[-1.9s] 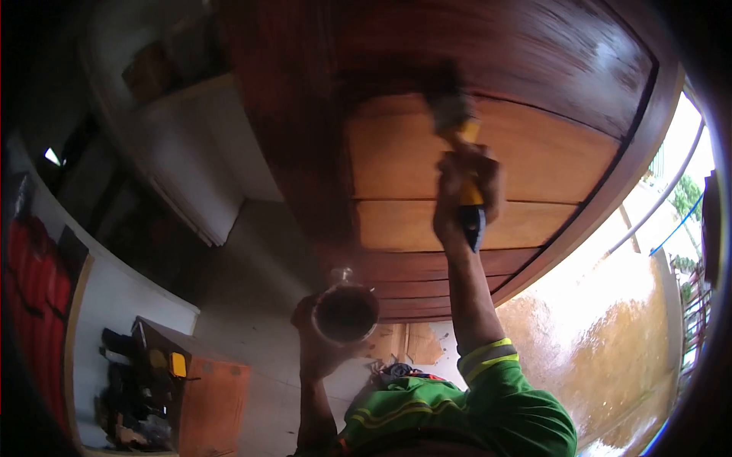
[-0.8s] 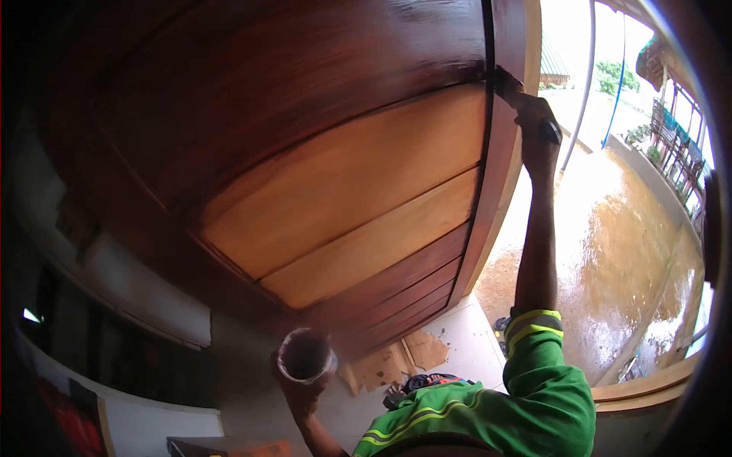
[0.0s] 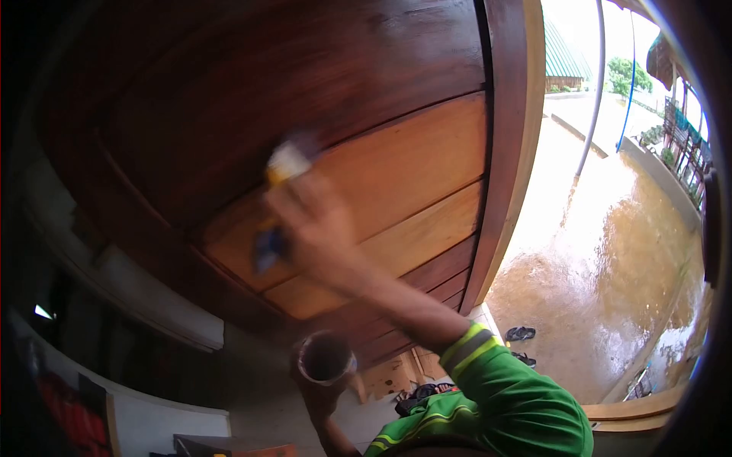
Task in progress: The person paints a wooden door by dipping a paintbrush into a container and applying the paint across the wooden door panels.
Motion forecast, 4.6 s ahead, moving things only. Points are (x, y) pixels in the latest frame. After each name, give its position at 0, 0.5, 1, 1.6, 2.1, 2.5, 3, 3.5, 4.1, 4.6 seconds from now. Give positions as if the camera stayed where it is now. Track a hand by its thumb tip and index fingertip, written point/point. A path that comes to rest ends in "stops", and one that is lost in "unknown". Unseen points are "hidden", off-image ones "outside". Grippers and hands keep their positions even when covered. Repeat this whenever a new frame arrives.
paintbrush with yellow and black handle: (281, 197) (483, 197) (436, 280) (365, 327) (378, 327) (392, 317) (402, 309) (409, 307) (397, 304) (330, 221)
small round paint container: (324, 359) (341, 349) (368, 336) (369, 337) (367, 332) (367, 330) (373, 326) (372, 325) (360, 323) (348, 323)
left hand: (354, 373)/(313, 345) (369, 361)/(329, 330) (386, 349)/(351, 324) (389, 352)/(355, 325) (388, 349)/(357, 326) (390, 349)/(360, 323) (396, 343)/(363, 317) (394, 342)/(362, 318) (391, 337)/(364, 306) (370, 340)/(335, 312)
right hand: (282, 223)/(271, 198) (501, 202)/(482, 196) (453, 273)/(452, 267) (357, 329)/(361, 326) (374, 333)/(377, 329) (393, 322)/(392, 315) (418, 308)/(406, 308) (424, 299)/(416, 296) (416, 281)/(400, 289) (342, 225)/(339, 210)

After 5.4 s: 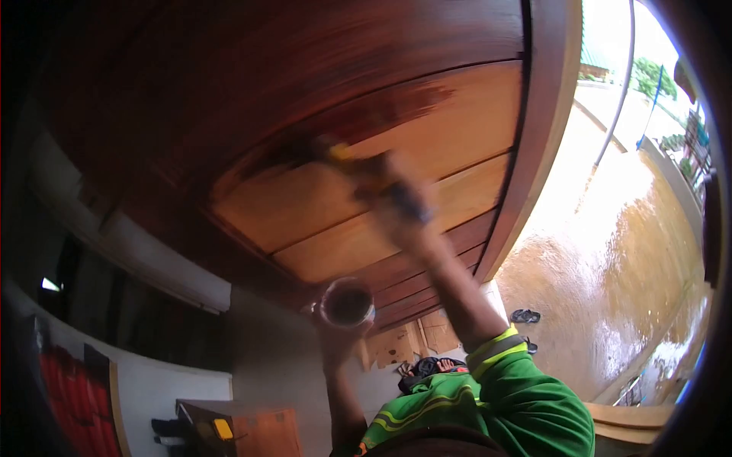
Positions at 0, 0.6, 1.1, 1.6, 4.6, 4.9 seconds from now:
paintbrush with yellow and black handle: (360, 169) (390, 160) (567, 106) (535, 140) (456, 198) (541, 168)
small round paint container: (347, 304) (370, 292) (367, 296) (379, 292) (373, 305) (364, 312)
left hand: (365, 316)/(343, 294) (395, 308)/(366, 274) (387, 310)/(356, 280) (405, 311)/(373, 276) (394, 320)/(365, 291) (386, 324)/(362, 296)
right hand: (361, 193)/(362, 176) (386, 190)/(386, 174) (568, 110)/(566, 104) (528, 147)/(535, 143) (468, 218)/(470, 208) (537, 179)/(538, 168)

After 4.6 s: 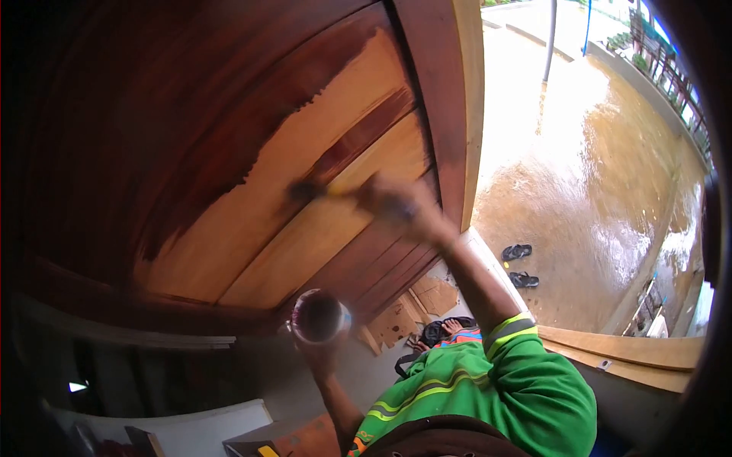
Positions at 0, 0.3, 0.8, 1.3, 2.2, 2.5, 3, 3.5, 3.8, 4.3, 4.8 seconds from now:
paintbrush with yellow and black handle: (349, 193) (444, 120) (339, 132) (195, 303) (446, 125) (419, 5) (455, 137) (436, 115) (355, 182) (356, 146) (320, 174)
small round paint container: (319, 318) (312, 327) (313, 329) (308, 345) (327, 313) (331, 312) (331, 317) (330, 321) (330, 323) (326, 327) (324, 332)
left hand: (344, 327)/(309, 306) (338, 332)/(306, 312) (338, 338)/(298, 319) (331, 346)/(293, 329) (350, 326)/(317, 306) (362, 320)/(328, 293) unknown
right hand: (372, 209)/(368, 199) (444, 134)/(440, 121) (360, 157)/(351, 143) (224, 322)/(203, 314) (450, 146)/(440, 133) (415, 10)/(406, 9) (458, 142)/(458, 132) (420, 146)/(427, 136) (375, 199)/(380, 194) (374, 163)/(370, 151) (352, 190)/(344, 171)

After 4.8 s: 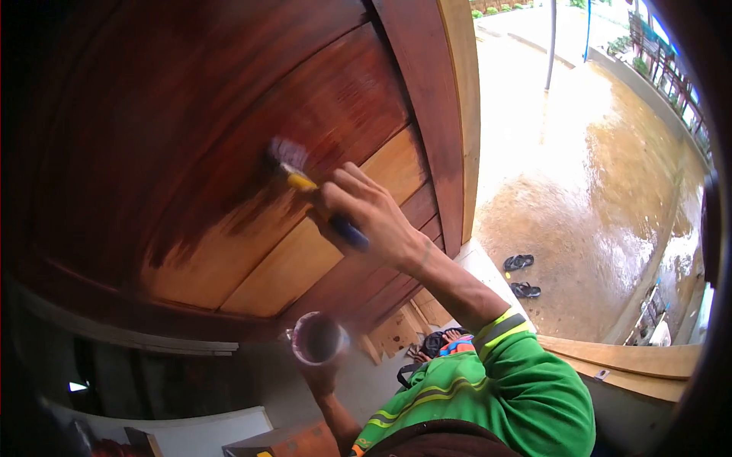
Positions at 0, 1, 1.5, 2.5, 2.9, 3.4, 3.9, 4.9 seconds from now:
paintbrush with yellow and black handle: (311, 192) (406, 172) (304, 193) (251, 251) (241, 232) (179, 317) (154, 306) (150, 329)
small round paint container: (319, 340) (323, 340) (306, 346) (303, 354) (292, 360) (289, 365) (280, 373) (281, 379)
left hand: (345, 351)/(312, 330) (346, 351)/(316, 329) (331, 357)/(297, 331) (327, 367)/(282, 348) (316, 371)/(276, 349) (312, 375)/(269, 358) (303, 382)/(262, 366) (308, 391)/(262, 368)
right hand: (342, 207)/(332, 189) (381, 210)/(391, 205) (319, 217)/(311, 201) (259, 275)/(252, 269) (253, 246)/(245, 240) (195, 334)/(179, 329) (164, 318)/(158, 314) (164, 334)/(157, 335)

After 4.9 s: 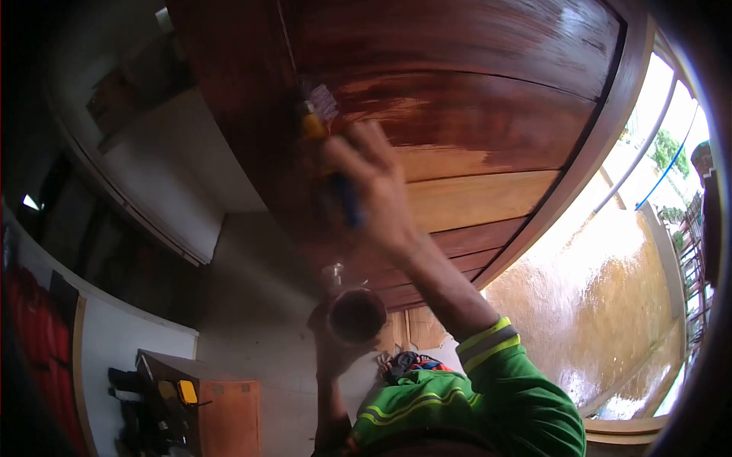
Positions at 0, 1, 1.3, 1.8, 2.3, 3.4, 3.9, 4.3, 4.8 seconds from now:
paintbrush with yellow and black handle: (325, 149) (330, 158) (491, 148) (501, 137) (362, 174) (459, 162) (492, 136) (399, 128) (340, 171)
left hand: (382, 341)/(339, 294) (385, 339)/(346, 298) (388, 340)/(351, 296) (382, 341)/(343, 301) (379, 345)/(337, 305) (377, 349)/(331, 304) (373, 345)/(329, 305) (374, 346)/(333, 300) (383, 340)/(346, 295)
right hand: (338, 171)/(336, 163) (345, 186)/(332, 168) (471, 159)/(470, 150) (491, 151)/(488, 141) (364, 218)/(352, 197) (440, 174)/(438, 164) (459, 157)/(459, 151) (399, 153)/(403, 140) (359, 200)/(346, 175)

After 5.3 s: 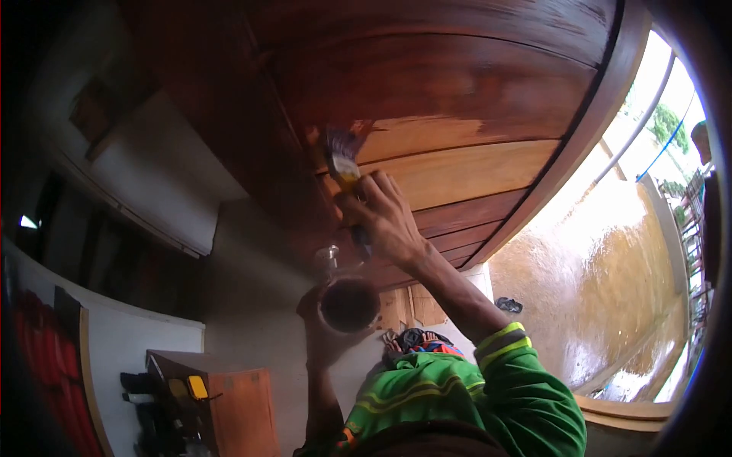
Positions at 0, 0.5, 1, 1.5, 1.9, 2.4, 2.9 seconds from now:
paintbrush with yellow and black handle: (349, 186) (330, 173) (339, 198) (329, 147) (340, 201) (328, 179) (487, 133)
small round paint container: (349, 305) (342, 314) (343, 314) (342, 314) (340, 316) (335, 316) (347, 307)
left hand: (371, 328)/(325, 285) (365, 335)/(312, 294) (366, 334)/(312, 292) (366, 338)/(316, 297) (364, 336)/(313, 298) (362, 339)/(315, 297) (372, 330)/(333, 288)
right hand: (355, 217)/(349, 198) (336, 199)/(321, 184) (340, 205)/(326, 196) (327, 163)/(316, 156) (341, 224)/(346, 212) (339, 207)/(341, 190) (470, 150)/(469, 132)

